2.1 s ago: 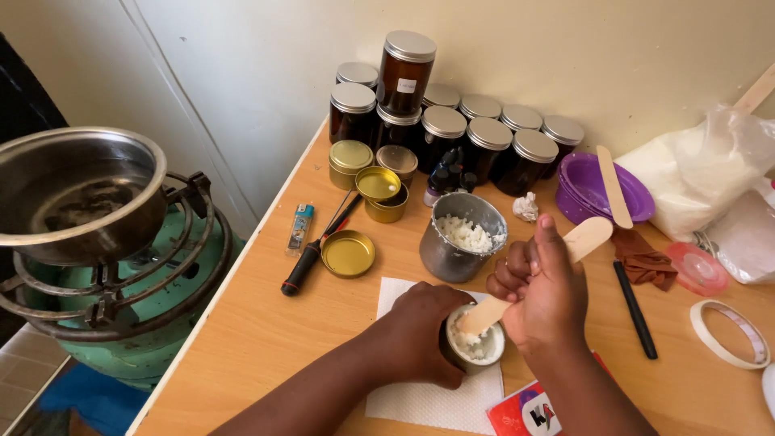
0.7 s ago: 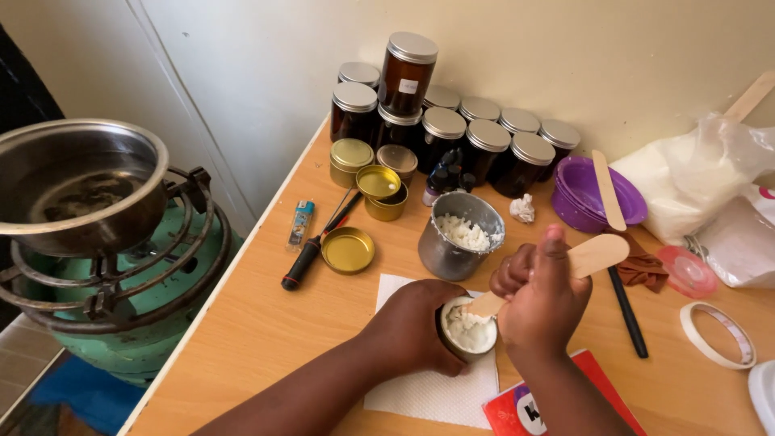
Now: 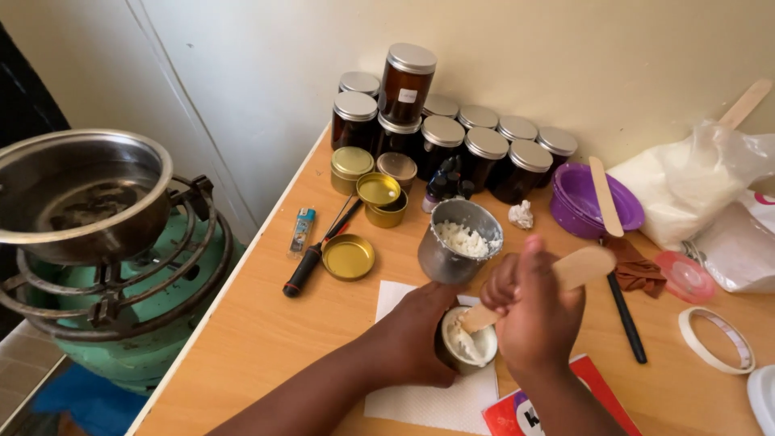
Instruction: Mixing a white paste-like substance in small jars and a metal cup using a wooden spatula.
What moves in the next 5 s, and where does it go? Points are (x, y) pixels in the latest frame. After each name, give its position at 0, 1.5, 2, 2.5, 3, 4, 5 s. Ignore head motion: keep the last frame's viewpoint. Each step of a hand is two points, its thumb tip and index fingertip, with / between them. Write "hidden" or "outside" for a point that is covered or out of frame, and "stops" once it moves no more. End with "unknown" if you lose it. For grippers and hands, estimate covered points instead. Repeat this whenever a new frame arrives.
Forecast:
wooden spatula: (539, 288) (542, 276) (566, 299) (560, 295) (486, 402) (536, 278) (552, 286)
small gold tin of white paste: (467, 339) (465, 329) (465, 330) (465, 330) (455, 318) (465, 324) (465, 325)
left hand: (449, 374)/(476, 301) (457, 374)/(468, 321) (461, 384)/(464, 300) (464, 376)/(462, 324) (460, 343)/(445, 333) (454, 365)/(472, 304) (459, 372)/(471, 298)
right hand: (538, 243)/(522, 298) (550, 235)/(544, 285) (547, 268)/(539, 313) (546, 256)/(538, 307) (439, 366)/(472, 376) (532, 239)/(529, 289) (573, 238)/(553, 288)

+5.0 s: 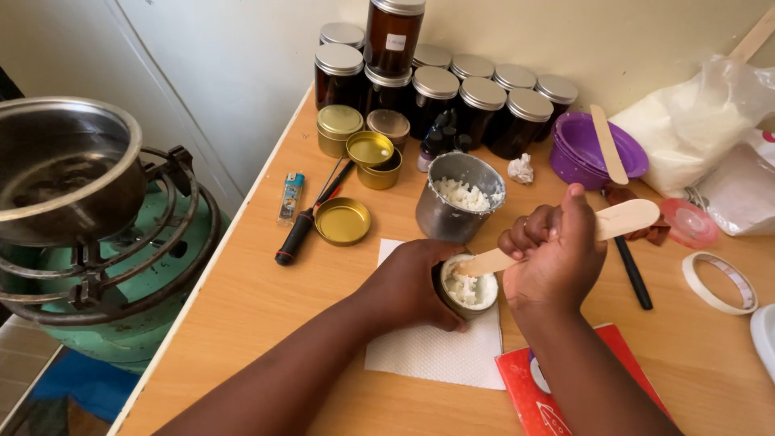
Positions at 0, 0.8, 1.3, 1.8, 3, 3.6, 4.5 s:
wooden spatula: (557, 239) (580, 269) (495, 343) (558, 241) (585, 218) (571, 198) (596, 223)
small gold tin of white paste: (466, 286) (468, 283) (451, 276) (467, 283) (443, 227) (451, 175) (477, 154)
left hand: (462, 333)/(471, 258) (465, 336)/(464, 239) (459, 317)/(457, 286) (457, 323)/(471, 270) (445, 252)/(446, 186) (429, 199)/(457, 136) (472, 153)/(511, 129)
right hand: (578, 185)/(557, 240) (558, 234)/(552, 283) (460, 298)/(475, 314) (575, 195)/(562, 251) (590, 198)/(533, 208) (573, 176)/(529, 176) (574, 202)/(560, 200)

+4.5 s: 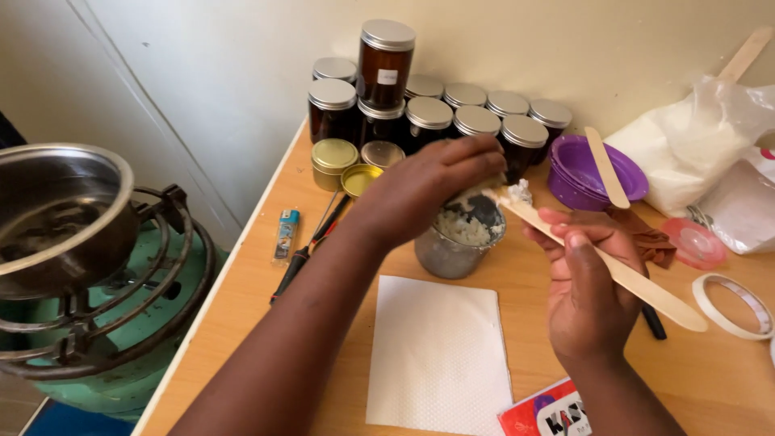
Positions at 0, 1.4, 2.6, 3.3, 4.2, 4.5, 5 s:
wooden spatula: (599, 259) (571, 251) (601, 247) (607, 256) (558, 265) (547, 260) (549, 239)
small gold tin of white paste: (472, 188) (473, 190) (478, 195) (490, 198) (471, 163) (457, 133) (452, 321)
left hand: (467, 186)/(505, 162) (460, 182)/(508, 165) (473, 188)/(510, 169) (489, 199)/(521, 178) (471, 167)/(498, 137) (431, 139)/(476, 92) (451, 383)/(450, 297)
right hand: (575, 237)/(561, 234) (547, 232)/(546, 221) (564, 224)/(557, 227) (567, 232)/(566, 236) (532, 249)/(525, 239) (531, 245)/(520, 235) (571, 227)/(558, 225)

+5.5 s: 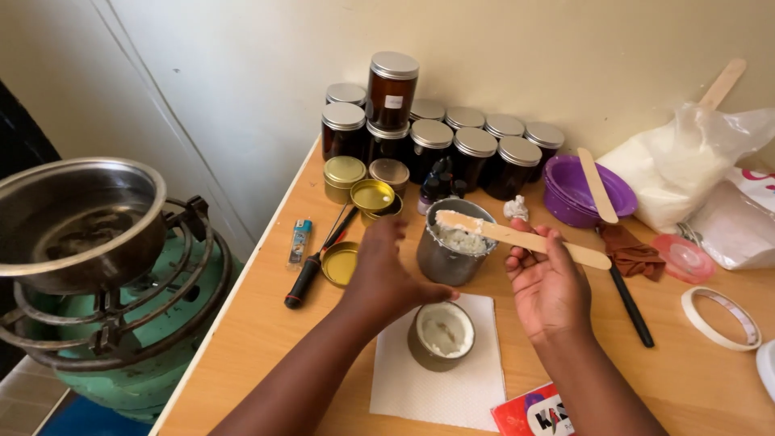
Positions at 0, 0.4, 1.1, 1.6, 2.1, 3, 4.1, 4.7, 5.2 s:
wooden spatula: (523, 239) (523, 235) (547, 238) (562, 238) (555, 240) (570, 238) (520, 249) (577, 251) (600, 214)
red notebook: (540, 414) (540, 414) (533, 382) (524, 376) stops
left hand: (453, 301)/(408, 229) (466, 286)/(427, 213) (460, 278)/(431, 224) (457, 279)/(429, 221) (460, 276)/(432, 217) (458, 278)/(435, 223) (462, 281)/(434, 222) (459, 277)/(436, 223) (458, 280)/(432, 208)
right hand: (556, 231)/(540, 230) (556, 229)/(540, 228) (569, 230)/(562, 230) (580, 229)/(579, 231) (574, 230)/(571, 231) (592, 225)/(587, 226) (537, 253)/(539, 245) (596, 258)/(596, 252) (612, 197)/(582, 203)

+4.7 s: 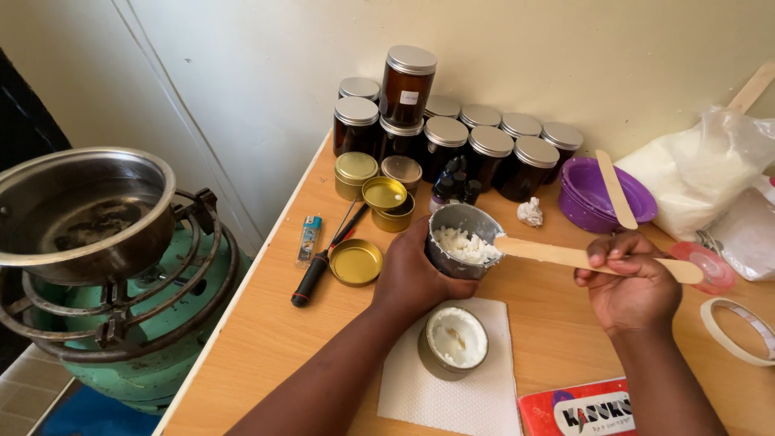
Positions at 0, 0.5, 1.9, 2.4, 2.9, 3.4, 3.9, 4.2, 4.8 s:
wooden spatula: (597, 259) (628, 224) (574, 251) (636, 234) (631, 241) (642, 250) (550, 271) (557, 245) (518, 259)
small gold tin of white paste: (453, 342) (453, 342) (453, 342) (453, 342) (453, 342) (453, 342) (466, 338) (464, 330) (466, 328)
metal cup: (463, 242) (468, 245) (451, 229) (462, 235) (460, 238) stops
left hand: (475, 284)/(452, 227) (473, 286)/(449, 211) (469, 269)/(430, 206) (477, 277)/(438, 210) (476, 279)/(440, 214) (456, 247)/(420, 210) (485, 401)/(460, 303) (481, 392)/(460, 302) (479, 383)/(469, 293)
right hand: (617, 268)/(617, 261) (643, 207)/(608, 211) (592, 254)/(582, 253) (710, 212)/(671, 223) (678, 213)/(650, 214) (674, 226)/(650, 228) (568, 245)/(530, 254) (573, 203)/(543, 220) (527, 228)/(491, 215)

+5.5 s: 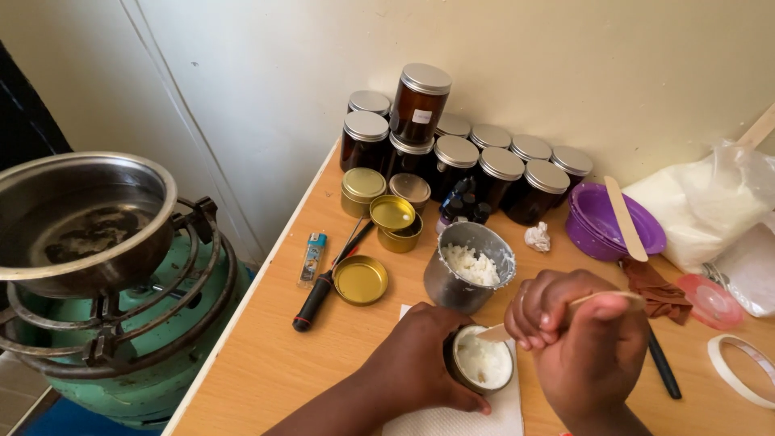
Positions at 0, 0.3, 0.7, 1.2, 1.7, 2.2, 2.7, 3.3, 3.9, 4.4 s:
wooden spatula: (559, 312) (554, 383) (515, 414) (536, 341) (558, 314) (573, 326) (546, 388) (532, 370) (537, 329) (539, 329)
small gold tin of white paste: (480, 360) (476, 360) (462, 360) (474, 360) (478, 359) (476, 362) (472, 361) (469, 361) (475, 360) (478, 358)
left hand: (484, 419)/(477, 337) (481, 413)/(473, 343) (470, 404)/(465, 356) (473, 411)/(473, 347) (475, 430)/(474, 325) (471, 417)/(481, 328) (470, 413)/(481, 345) (470, 413)/(485, 342) (470, 415)/(486, 328) (490, 424)/(480, 332)
right hand: (601, 298)/(550, 333) (535, 386)/(520, 388) (484, 408)/(490, 398) (550, 345)/(524, 357) (614, 280)/(569, 325) (615, 309)/(571, 340) (531, 392)/(516, 384) (518, 375)/(508, 371) (553, 316)/(530, 342) (551, 324)/(530, 354)

